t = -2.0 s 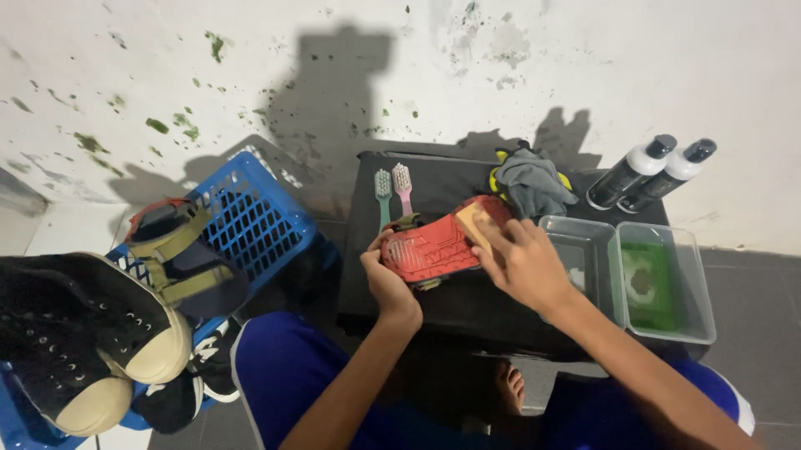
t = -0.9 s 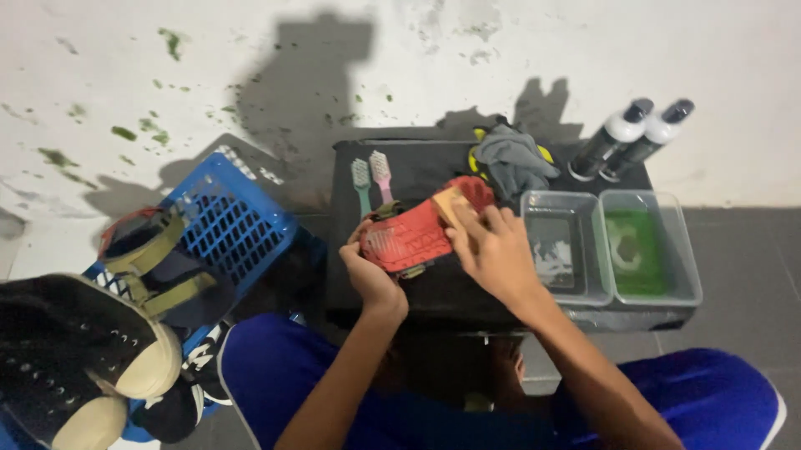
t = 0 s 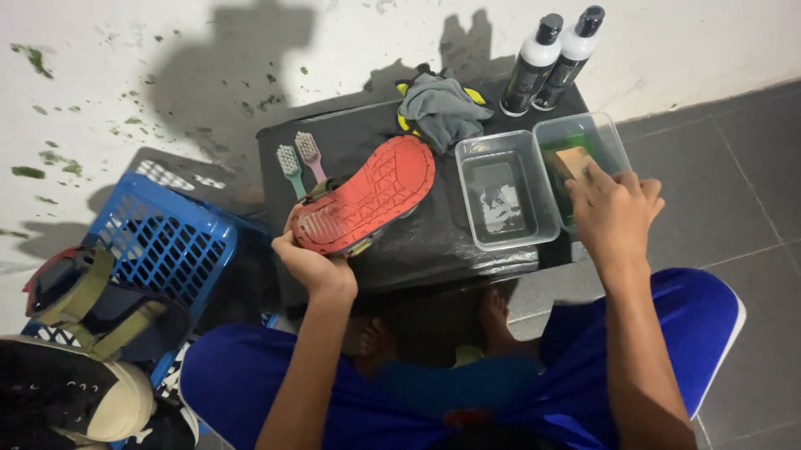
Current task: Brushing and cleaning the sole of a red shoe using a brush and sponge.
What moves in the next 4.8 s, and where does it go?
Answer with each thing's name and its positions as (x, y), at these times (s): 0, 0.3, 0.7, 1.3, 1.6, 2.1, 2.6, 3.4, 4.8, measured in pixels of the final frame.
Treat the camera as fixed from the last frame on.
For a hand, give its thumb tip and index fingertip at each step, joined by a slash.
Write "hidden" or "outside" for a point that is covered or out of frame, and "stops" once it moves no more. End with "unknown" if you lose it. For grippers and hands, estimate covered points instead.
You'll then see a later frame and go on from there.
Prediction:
red-soled sandal: (365, 198) (363, 200) (350, 214) (326, 217) (325, 216) (330, 217) (327, 217) (325, 219) (333, 214)
wooden scrub brush: (578, 169) (574, 159) (398, 190) (364, 205) (369, 191) (359, 200) (364, 184) (362, 179) (379, 160)
left hand: (288, 234)/(301, 204) (283, 238)/(296, 207) (279, 231)/(280, 214) (265, 243)/(270, 212) (268, 241)/(275, 214) (274, 239)/(277, 211) (273, 241)/(276, 212) (271, 242)/(274, 215) (278, 242)/(281, 215)
right hand: (575, 184)/(591, 165) (573, 184)/(586, 158) (400, 211)/(401, 188) (369, 229)/(365, 203) (369, 215)/(370, 190) (361, 224)/(360, 200) (366, 206)/(367, 184) (366, 202)/(367, 179) (382, 180)/(383, 156)

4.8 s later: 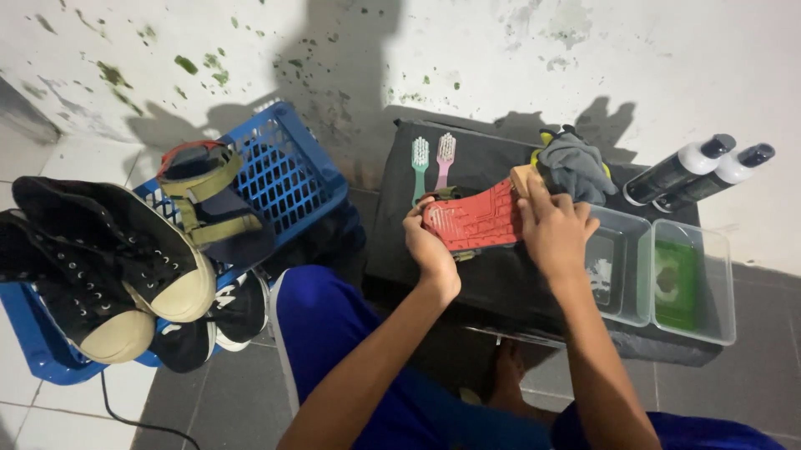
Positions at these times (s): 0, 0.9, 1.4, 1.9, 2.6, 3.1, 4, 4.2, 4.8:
wooden scrub brush: (527, 185) (518, 195) (506, 205) (500, 202) (503, 197) (501, 203) (504, 207) (530, 188) (511, 205)
right hand: (521, 203)/(531, 183) (511, 216)/(521, 193) (501, 228)/(507, 208) (496, 226)/(503, 202) (498, 216)/(502, 195) (496, 221)/(502, 202) (496, 228)/(502, 208) (523, 204)/(534, 187) (504, 224)/(512, 210)

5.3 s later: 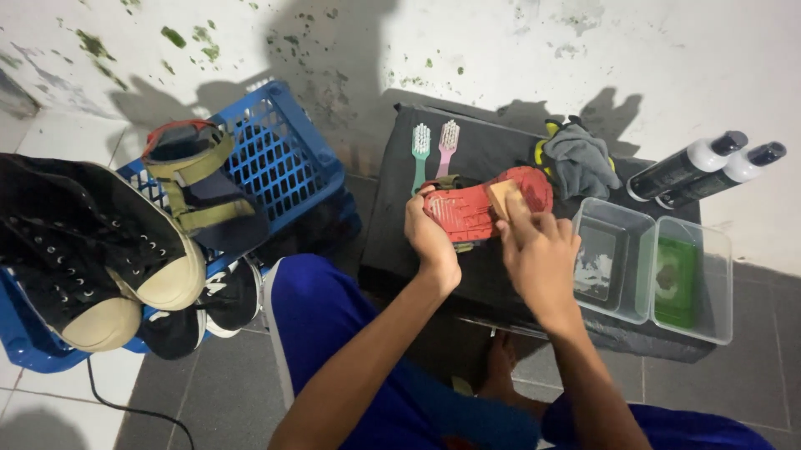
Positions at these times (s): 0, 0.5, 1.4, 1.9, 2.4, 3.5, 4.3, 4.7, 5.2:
wooden scrub brush: (507, 200) (528, 183) (528, 176) (539, 169) (535, 180) (528, 182) (490, 202) (483, 205) (509, 197)
right hand: (499, 221)/(505, 203) (521, 202)/(529, 184) (520, 196)/(530, 174) (531, 185)/(544, 169) (526, 198)/(539, 179) (518, 200)/(530, 181) (481, 224)/(486, 205) (473, 228)/(481, 206) (503, 218)/(512, 196)

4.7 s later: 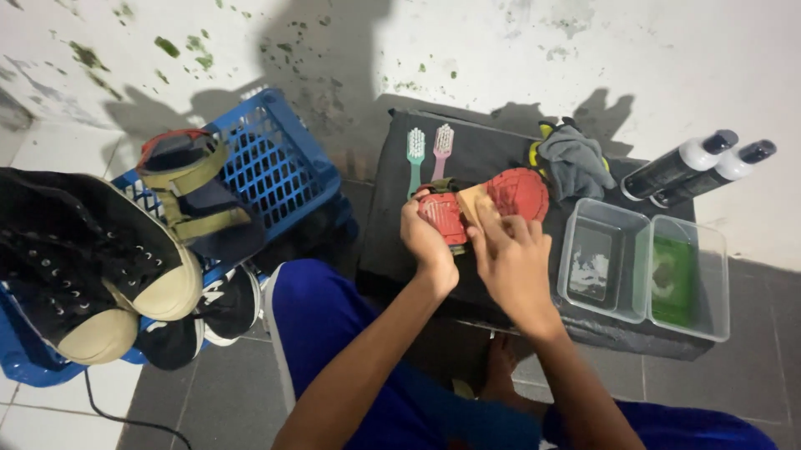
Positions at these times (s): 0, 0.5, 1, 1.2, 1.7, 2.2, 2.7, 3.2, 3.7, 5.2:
wooden scrub brush: (477, 206) (503, 197) (519, 191) (487, 204) (498, 195) (504, 196) (494, 202) (477, 212) (475, 219) (497, 205)
right hand: (468, 229)/(475, 207) (498, 218)/(506, 196) (508, 211)/(522, 190) (477, 228)/(482, 207) (491, 215)/(500, 196) (495, 214)/(503, 195) (483, 222)/(492, 202) (466, 237)/(474, 213) (461, 244)/(470, 218) (488, 223)/(497, 203)

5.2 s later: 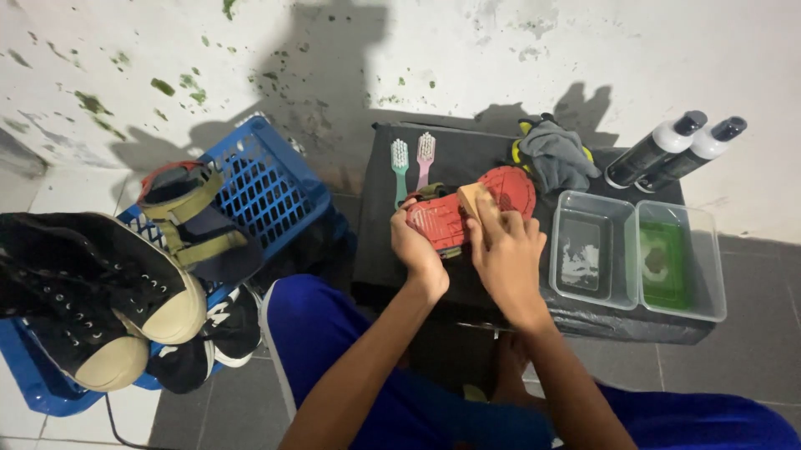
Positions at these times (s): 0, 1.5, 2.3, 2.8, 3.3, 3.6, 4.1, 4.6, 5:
wooden scrub brush: (477, 202) (437, 219) (454, 215) (459, 209) (484, 198) (477, 203) (490, 195) (513, 182) (512, 179)
right hand: (470, 221)/(477, 200) (436, 248)/(438, 226) (451, 242)/(451, 218) (454, 233)/(457, 210) (476, 220)/(485, 200) (468, 225)/(475, 204) (485, 220)/(490, 197) (506, 201)/(515, 185) (505, 199)/(513, 180)

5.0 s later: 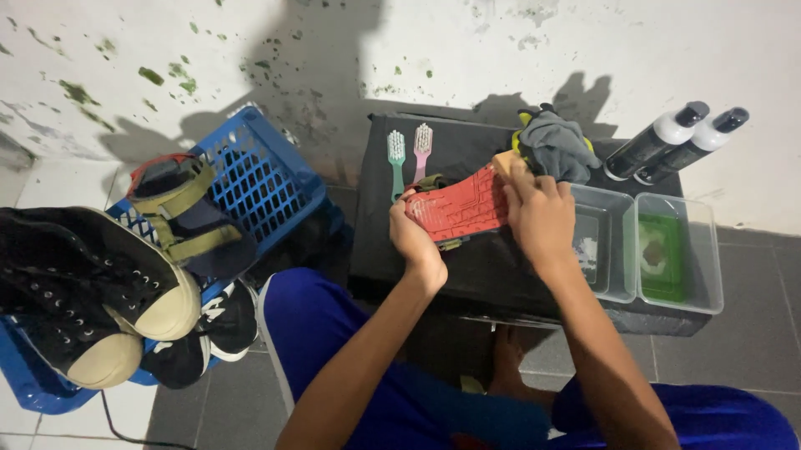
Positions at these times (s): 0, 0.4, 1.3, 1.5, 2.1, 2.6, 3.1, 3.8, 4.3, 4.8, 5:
wooden scrub brush: (512, 170) (514, 167) (517, 169) (494, 185) (513, 177) (509, 174) (508, 184) (485, 189) (499, 185) (504, 176) (495, 182)
right hand: (505, 190)/(513, 170) (509, 185)/(516, 163) (509, 188)/(520, 167) (486, 208)/(493, 190) (505, 198)/(517, 178) (498, 192)/(509, 176) (494, 202)/(503, 190) (476, 213)/(484, 200) (488, 205)/(496, 189) (495, 194)/(504, 175) (486, 204)/(493, 183)

